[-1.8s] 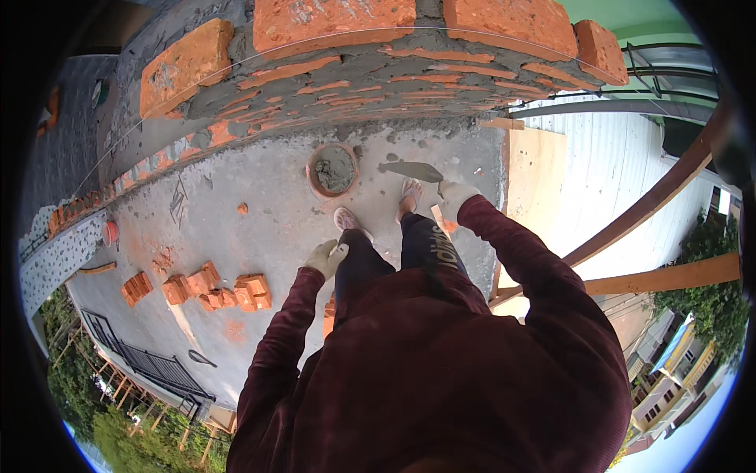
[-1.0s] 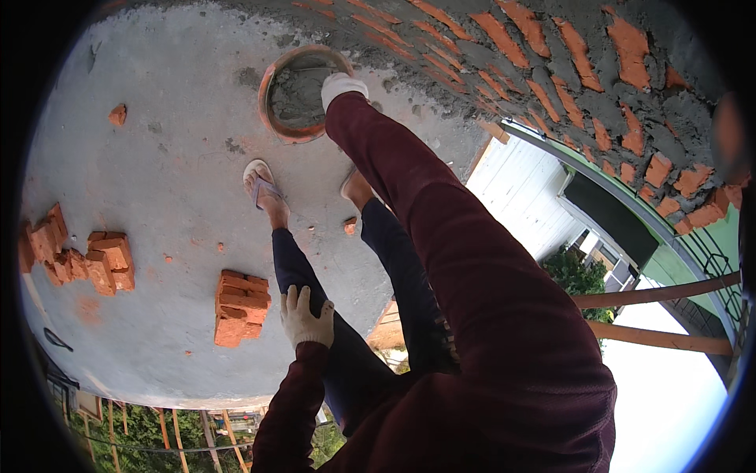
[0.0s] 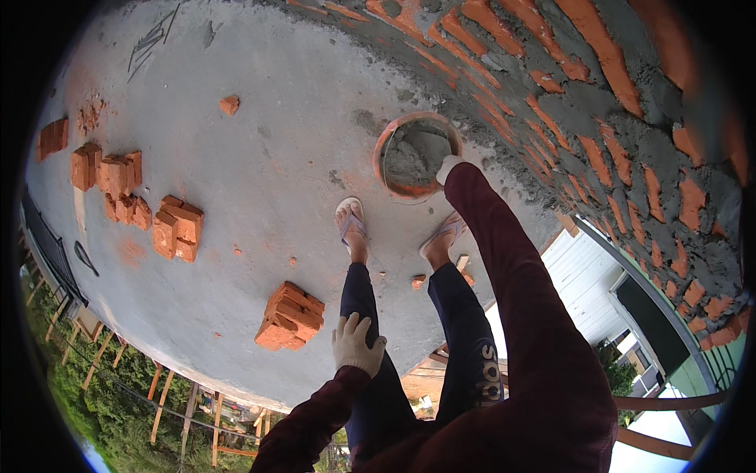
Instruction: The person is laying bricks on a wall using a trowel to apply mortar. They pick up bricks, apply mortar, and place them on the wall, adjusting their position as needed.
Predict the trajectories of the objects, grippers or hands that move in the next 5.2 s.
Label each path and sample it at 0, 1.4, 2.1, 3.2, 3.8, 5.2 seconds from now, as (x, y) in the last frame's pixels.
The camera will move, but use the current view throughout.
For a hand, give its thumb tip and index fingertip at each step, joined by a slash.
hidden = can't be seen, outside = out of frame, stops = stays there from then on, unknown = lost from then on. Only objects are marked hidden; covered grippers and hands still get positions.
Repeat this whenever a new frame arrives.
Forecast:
thin white guide string: (732, 194) (732, 194) (732, 194) (694, 235) (713, 213) (697, 217)
left hand: (382, 340)/(367, 320) (649, 401)/(654, 385) (676, 386)/(681, 381) (699, 354)/(694, 359) (711, 346)/(704, 348) (702, 345)/(698, 349)
right hand: (442, 178)/(444, 178) (647, 446)/(645, 440) (678, 374)/(679, 366) (701, 343)/(702, 331) (703, 338)/(705, 328) (692, 376)/(697, 369)

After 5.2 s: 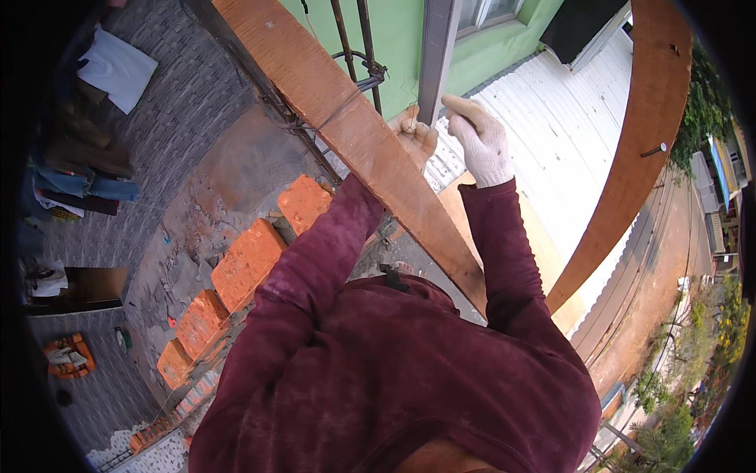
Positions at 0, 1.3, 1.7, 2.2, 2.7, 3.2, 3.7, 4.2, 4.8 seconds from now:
thin white guide string: (254, 290) (286, 208) (276, 219) (269, 231) (273, 227) (269, 234) (269, 237) (279, 233) (275, 230)
left hand: (403, 113)/(418, 109) (453, 101)/(429, 81) (452, 85)/(430, 77) (461, 80)/(430, 76) (456, 82)/(432, 78) (445, 92)/(416, 71) (436, 91)/(397, 59) (411, 71)/(416, 63) (431, 80)/(434, 66)
right hand: (450, 117)/(440, 103) (466, 47)/(459, 54) (470, 48)/(459, 53) (474, 41)/(463, 48) (461, 39)/(449, 45) (397, 30)/(402, 43) (388, 62)/(395, 68) (391, 57)/(399, 66) (408, 81)/(416, 71)

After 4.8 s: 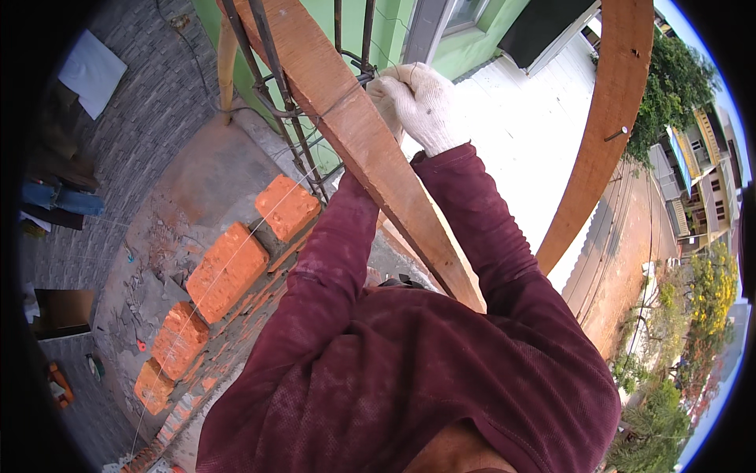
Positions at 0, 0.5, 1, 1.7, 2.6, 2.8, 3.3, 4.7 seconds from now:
thin white guide string: (254, 232) (254, 236) (248, 228) (229, 206) (211, 218) (216, 219) (218, 220) (229, 227)
left hand: (409, 83)/(412, 71) (430, 98)/(410, 69) (415, 91)/(400, 75) (398, 88)/(387, 85) (395, 89)/(375, 82) (394, 90)/(374, 84) (397, 92)/(390, 86) (408, 99)/(400, 88)
right hand: (392, 83)/(398, 74) (445, 46)/(438, 56) (382, 40)/(379, 54) (385, 19)/(371, 22) (416, 75)/(400, 82) (418, 76)/(403, 81) (416, 75)/(403, 72) (424, 73)/(422, 77)

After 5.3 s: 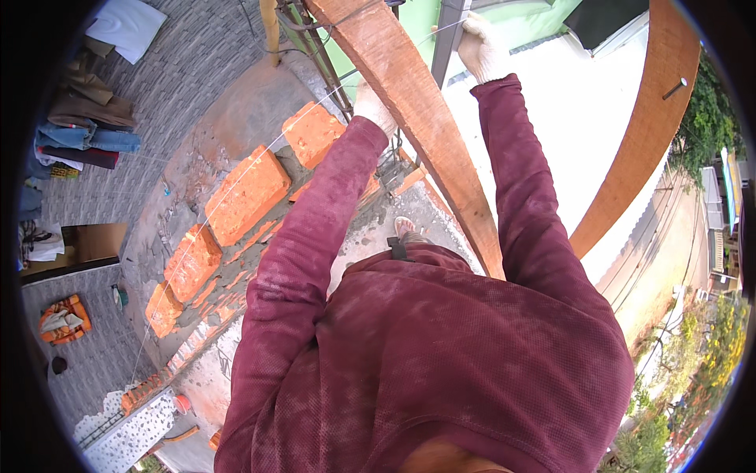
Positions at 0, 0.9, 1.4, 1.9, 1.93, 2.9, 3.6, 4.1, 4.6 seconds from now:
thin white guide string: (260, 156) (176, 185) stops
left hand: (403, 71)/(406, 56) (347, 274)/(341, 269) (358, 364)/(358, 364) (369, 391)/(373, 389) (372, 391)/(376, 388) (273, 432)/(276, 430) (223, 444)/(224, 442) (177, 438)/(177, 435) (130, 418)/(129, 416)
right hand: (469, 18)/(450, 8) (562, 29)/(547, 17) (277, 296)/(282, 286) (326, 308)/(328, 297) (322, 312)/(324, 300) (209, 390)/(211, 386) (178, 395)/(178, 391) (152, 429)/(153, 426) (118, 415)/(118, 414)

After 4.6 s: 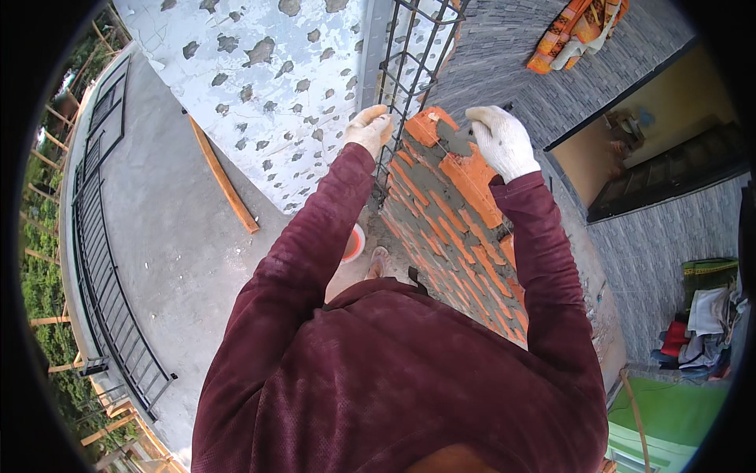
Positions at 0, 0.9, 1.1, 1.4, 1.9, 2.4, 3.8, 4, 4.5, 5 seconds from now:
thin white guide string: (470, 166) (424, 116) (439, 135) (417, 111) (411, 104) (408, 101) (483, 213) (482, 205) (498, 209) (509, 203)
left hand: (380, 119)/(379, 112) (416, 102)/(415, 91) (412, 84)/(410, 85) (419, 83)/(418, 82) (415, 94)/(411, 97) (419, 82)/(423, 85) (343, 86)/(348, 88) (343, 82)/(349, 84) (345, 65)/(350, 68) (348, 45)/(352, 47)
right hand: (474, 125)/(467, 117) (418, 85)/(420, 84) (436, 80)/(434, 75) (433, 112)/(428, 108) (433, 124)/(418, 109) (425, 115)/(422, 112) (431, 153)/(435, 148) (439, 144)/(441, 139) (450, 114)/(450, 111) (454, 94)/(451, 87)

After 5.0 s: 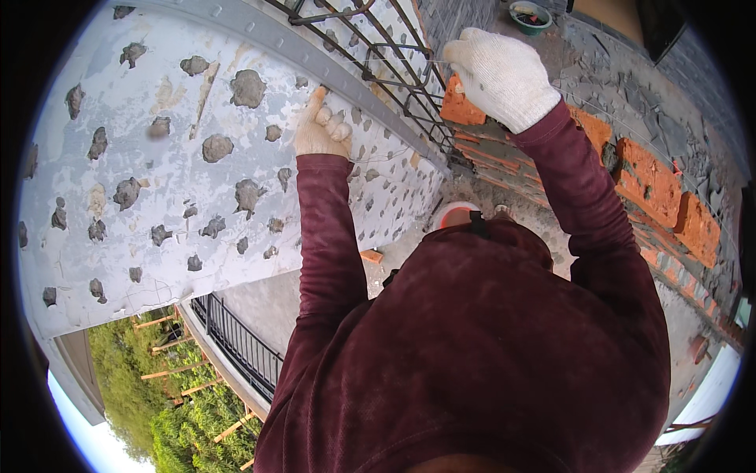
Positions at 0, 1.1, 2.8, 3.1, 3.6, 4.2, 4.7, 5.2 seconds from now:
thin white guide string: (608, 171) (599, 158) (554, 156) (557, 140) (397, 86) (497, 82) (511, 104) (529, 117)
left hand: (313, 92)/(320, 87) (335, 98)/(339, 95) (325, 111)/(314, 90) (329, 101)/(318, 80) (345, 79)/(341, 82) (361, 81)/(338, 73) (361, 44)/(371, 42) (382, 27)/(380, 32)
right hand: (461, 58)/(451, 52) (374, 77)/(371, 70) (406, 179)/(403, 176) (421, 155)/(417, 150) (453, 76)/(438, 68) (448, 14)/(436, 11) (397, 12)/(392, 7) (382, 10)/(381, 2)

